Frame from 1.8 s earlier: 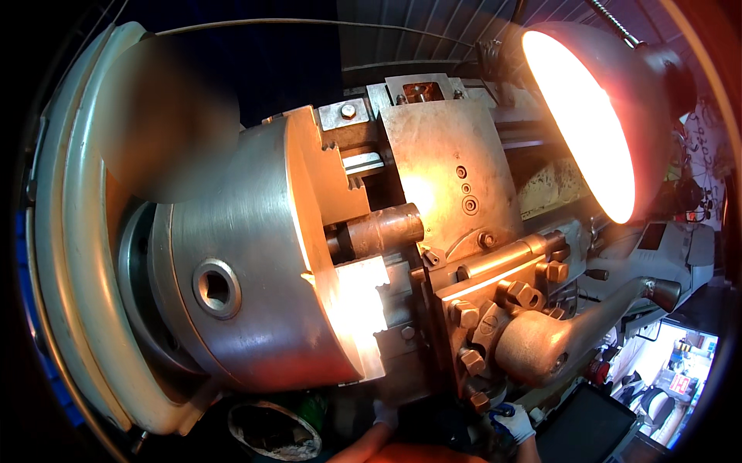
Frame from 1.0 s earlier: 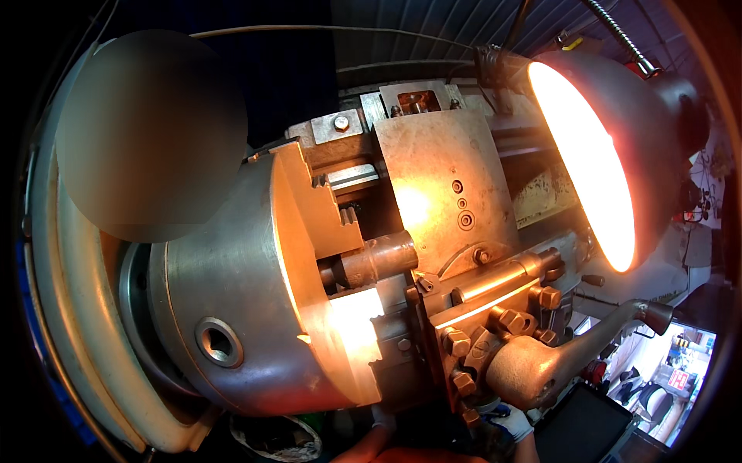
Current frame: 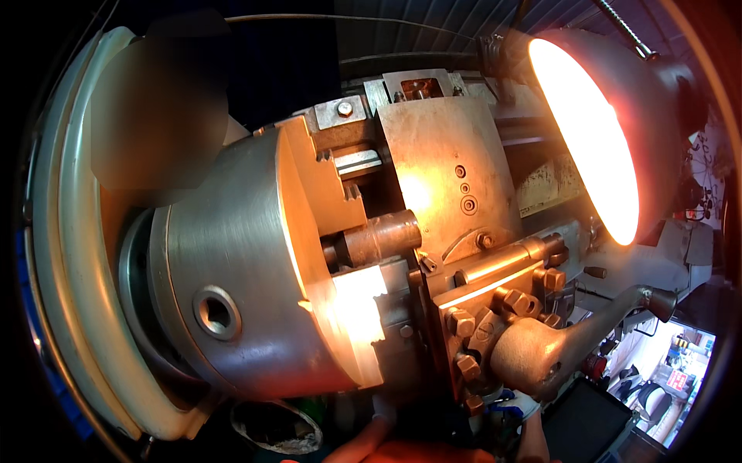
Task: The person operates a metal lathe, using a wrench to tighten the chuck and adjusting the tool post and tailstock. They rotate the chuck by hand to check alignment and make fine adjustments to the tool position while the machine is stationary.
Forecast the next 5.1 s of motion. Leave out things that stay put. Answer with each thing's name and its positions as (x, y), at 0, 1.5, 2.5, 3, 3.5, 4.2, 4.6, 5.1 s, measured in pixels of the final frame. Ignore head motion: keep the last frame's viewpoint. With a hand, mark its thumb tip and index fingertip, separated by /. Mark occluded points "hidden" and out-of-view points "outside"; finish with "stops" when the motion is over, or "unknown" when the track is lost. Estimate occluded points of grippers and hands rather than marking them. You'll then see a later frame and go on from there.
large steel lathe chuck: (261, 264) (261, 264) (274, 253) (275, 264) (275, 270) (281, 259) (276, 299) (271, 292)
cylindrical metal workpiece: (379, 237) (379, 237) (379, 216) (383, 228) (385, 232) (384, 217) (387, 253) (389, 233)
left hand: (380, 387)/(387, 378) (380, 391)/(359, 385) (293, 128)/(280, 80) (297, 136)/(258, 87) (301, 136)/(260, 90) (307, 146)/(283, 86) (331, 195)/(275, 110) (362, 328)/(365, 286)
right hand: (495, 406)/(490, 397) (487, 406)/(486, 396) (486, 396)/(486, 387) (485, 401)/(485, 391) (478, 401)/(485, 388) stops

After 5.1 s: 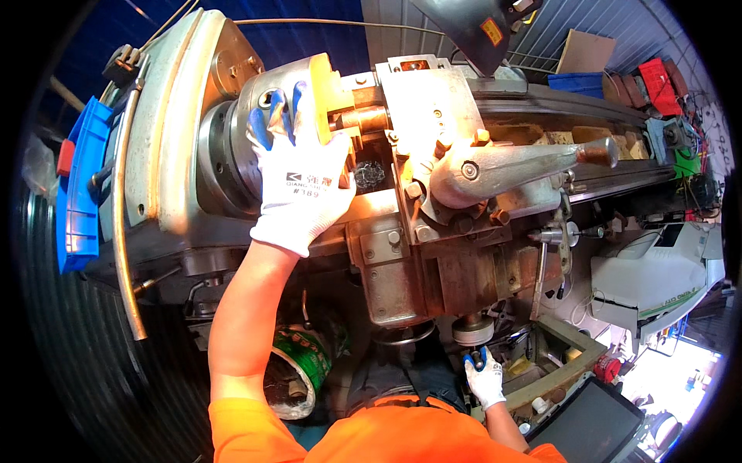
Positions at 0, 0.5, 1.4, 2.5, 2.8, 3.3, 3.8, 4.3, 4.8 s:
cross-slide crank handle with dial: (477, 348) (482, 342) (496, 327) (476, 348) stops
cylindrical metal workpiece: (364, 118) (390, 107) hidden (365, 115) (370, 112) (371, 113) (372, 114) (366, 117) (372, 120)
left hand: (341, 176)/(343, 135) (365, 165)/(359, 130) (128, 268)/(133, 273) (326, 65)/(327, 49) (329, 69)/(342, 58) (325, 74)/(333, 61) (340, 166)/(350, 142) (365, 242)/(370, 224) (337, 149)/(350, 111)
right hand: (467, 361)/(482, 346) (473, 352)/(487, 339) (488, 339)/(494, 331) (465, 358)/(481, 346) stops

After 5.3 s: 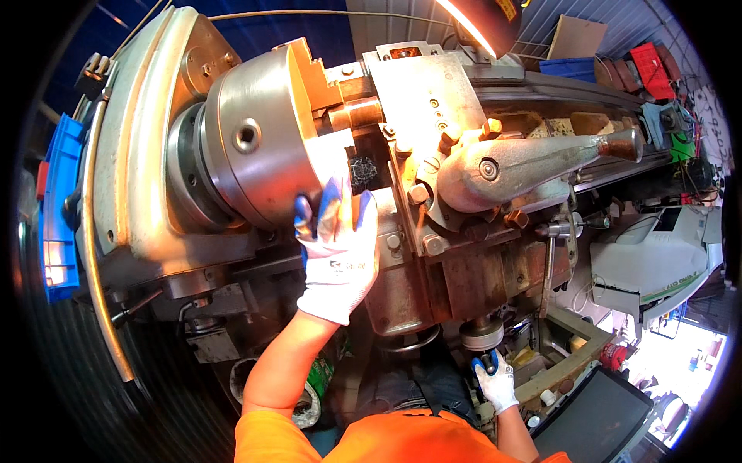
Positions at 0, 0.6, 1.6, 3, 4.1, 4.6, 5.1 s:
round metal carriage handwheel: (407, 338) (407, 338) (408, 336) (408, 336) (395, 332) stops
left hand: (366, 235)/(368, 201) (362, 361)/(358, 352) (399, 355)/(403, 352) (396, 354)/(389, 350) (378, 354)/(374, 351) (374, 347)/(364, 329) (372, 347)/(365, 330)
right hand: (475, 364)/(488, 349) (476, 365)/(487, 352) (477, 364)/(490, 351) (478, 364)/(490, 350) (468, 380)/(489, 355) stops

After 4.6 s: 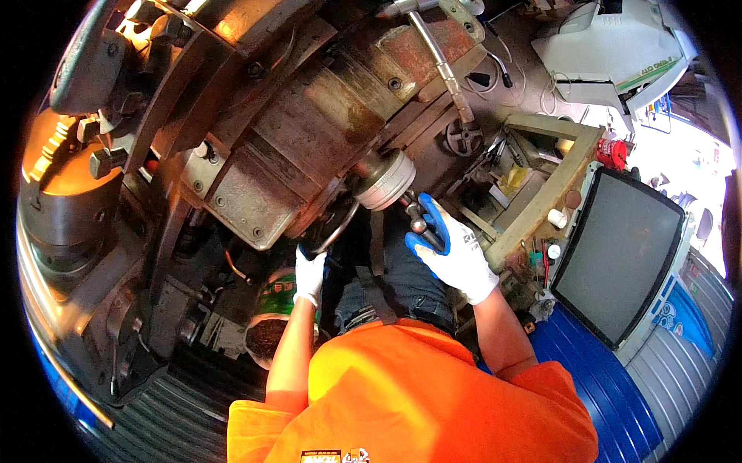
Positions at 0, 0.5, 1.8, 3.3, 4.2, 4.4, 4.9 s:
left hand: (323, 252)/(306, 239) (323, 252)/(309, 239) (327, 250)/(303, 237) (332, 241)/(310, 233) stops
right hand: (414, 241)/(426, 198) (412, 244)/(427, 201) (420, 225)/(411, 233) (430, 215)/(418, 228) (421, 224)/(418, 233) (412, 232)/(415, 231) (400, 239)/(408, 229)

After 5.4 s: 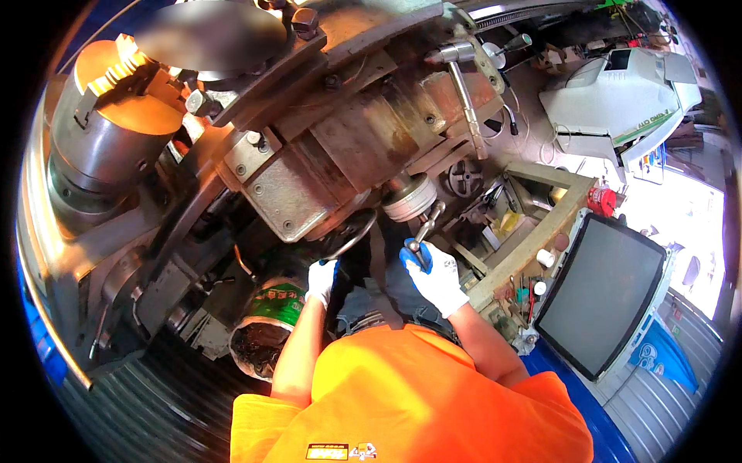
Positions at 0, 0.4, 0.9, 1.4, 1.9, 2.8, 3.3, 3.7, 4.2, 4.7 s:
right hand: (403, 256)/(411, 250) (403, 257)/(410, 250) (403, 257)/(411, 251) (425, 256)/(425, 250) (461, 224)/(464, 203) (457, 227)/(457, 200) (453, 230)/(458, 203) (452, 228)/(455, 198) (451, 230)/(454, 198) (447, 225)/(449, 219)

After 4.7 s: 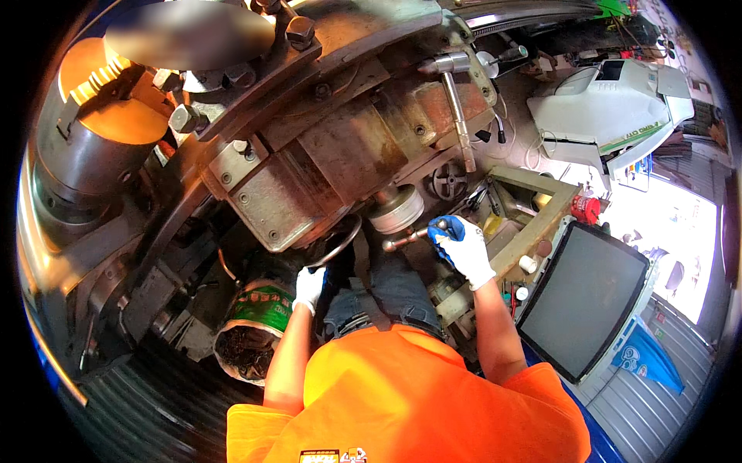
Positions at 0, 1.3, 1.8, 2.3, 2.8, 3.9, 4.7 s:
cross-slide crank handle with dial: (414, 236) (426, 239) (427, 235) (425, 232) (424, 233) (438, 246) hidden
round metal carriage handwheel: (332, 242) (337, 241) (338, 241) (339, 241) (338, 242) (289, 237) hidden
left hand: (323, 268)/(319, 265) (332, 263)/(332, 264) (345, 263)/(340, 261) (345, 262)/(340, 261) (343, 263)/(340, 260) (257, 277)/(256, 266) unknown
right hand: (433, 235)/(435, 229) (427, 252)/(433, 241) (434, 246)/(437, 247) (397, 264)/(405, 260) (395, 263)/(400, 265) (438, 264)/(438, 246) (462, 267)/(461, 263)

